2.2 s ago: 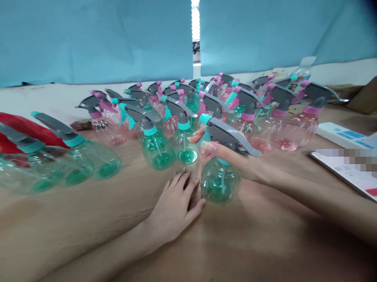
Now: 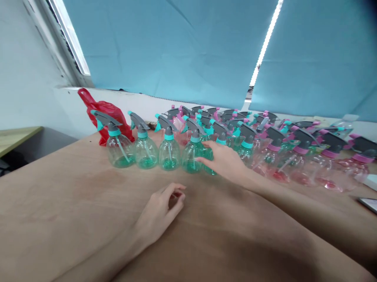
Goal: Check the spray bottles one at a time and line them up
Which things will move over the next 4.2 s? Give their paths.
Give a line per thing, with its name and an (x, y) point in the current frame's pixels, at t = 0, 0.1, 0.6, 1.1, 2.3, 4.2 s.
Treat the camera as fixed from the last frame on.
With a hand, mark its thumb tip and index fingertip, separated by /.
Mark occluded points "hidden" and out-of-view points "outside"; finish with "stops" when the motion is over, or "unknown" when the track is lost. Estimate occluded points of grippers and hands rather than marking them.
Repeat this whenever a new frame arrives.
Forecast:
darker green spray bottle with grey head: (217, 146) (217, 146) (217, 146) (218, 153) (243, 180) (311, 183)
left hand: (181, 196)/(186, 192) (182, 197)/(186, 192) (184, 197)/(187, 191) (210, 198)/(212, 193) (237, 200)/(226, 177) (261, 211)/(261, 188)
right hand: (198, 157)/(203, 145) (210, 157)/(213, 154) (213, 152)/(224, 140) (217, 157)/(223, 145) (264, 193)/(251, 171) (301, 166)/(315, 175)

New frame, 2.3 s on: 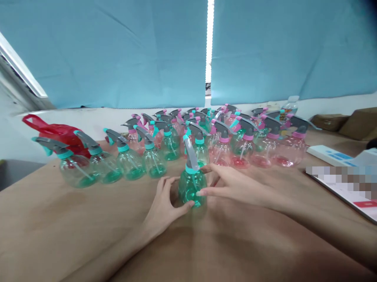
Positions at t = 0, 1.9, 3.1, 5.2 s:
darker green spray bottle with grey head: (192, 181) (246, 172) stops
left hand: (191, 200)/(182, 180) (218, 204)/(219, 183) stops
right hand: (200, 191)/(200, 171) (239, 158)/(250, 164) (234, 158)/(233, 156) (237, 158)/(236, 158)

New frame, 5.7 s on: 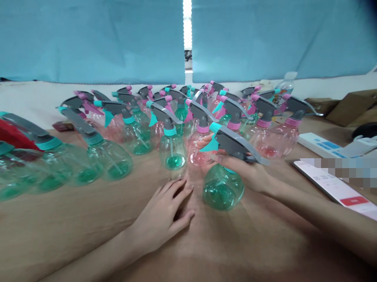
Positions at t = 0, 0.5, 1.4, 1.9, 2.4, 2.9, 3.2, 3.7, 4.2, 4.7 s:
darker green spray bottle with grey head: (226, 178) (226, 177) (226, 179) (226, 204) (225, 208) (226, 208) (227, 208) (228, 207) stops
right hand: (215, 159)/(218, 160) (211, 157)/(219, 160) (212, 157)/(209, 152) (209, 182)/(214, 178) (208, 180)/(215, 184) (210, 179)/(224, 184) (212, 179)/(219, 181) (210, 180)/(212, 185) (209, 180)/(206, 172) (211, 181)/(216, 181)

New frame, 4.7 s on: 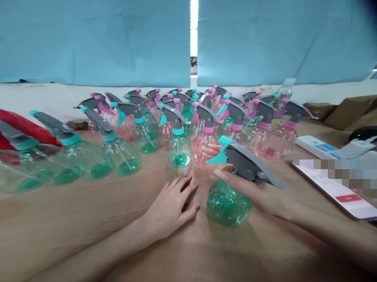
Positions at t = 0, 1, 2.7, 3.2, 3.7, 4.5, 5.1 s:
darker green spray bottle with grey head: (232, 193) (233, 191) (234, 192) (234, 192) (235, 192) (234, 191) (200, 185)
right hand: (217, 173)/(221, 173) (215, 165)/(233, 177) (219, 169)/(221, 171) (220, 167)/(213, 167) (217, 167)/(212, 165) (218, 190)/(215, 157) (196, 200)/(199, 174)

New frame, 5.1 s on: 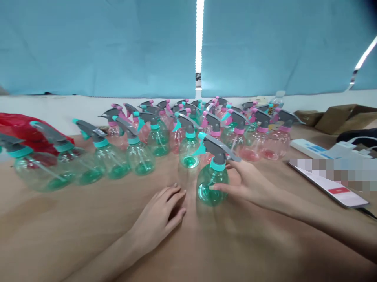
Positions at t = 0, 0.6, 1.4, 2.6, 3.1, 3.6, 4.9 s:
darker green spray bottle with grey head: (214, 176) (165, 157) (165, 148) stops
pale green spray bottle with grey head: (190, 147) (190, 147) (190, 147) (197, 171) (239, 197) (237, 179) (241, 169)
left hand: (183, 209)/(187, 195) (151, 210)/(158, 202) (153, 211)/(159, 200) (178, 211)/(175, 188) (240, 228)/(227, 181) (229, 209)/(223, 174) (211, 193)/(210, 174)
right hand: (213, 188)/(212, 168) (156, 161)/(171, 145) (183, 154)/(186, 152) (188, 175)/(205, 168) (240, 201)/(245, 177) (226, 158)/(233, 153) (227, 155)/(227, 148)

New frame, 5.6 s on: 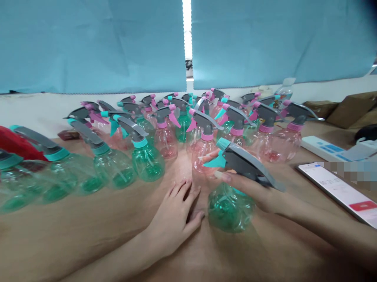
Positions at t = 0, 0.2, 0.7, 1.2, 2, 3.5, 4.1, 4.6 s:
right hand: (216, 175)/(211, 164) (216, 175)/(210, 164) (216, 176)/(212, 163) (220, 169)/(234, 176) (217, 170)/(212, 161) (216, 179)/(203, 166) (218, 180)/(209, 172) (220, 183)/(213, 177)

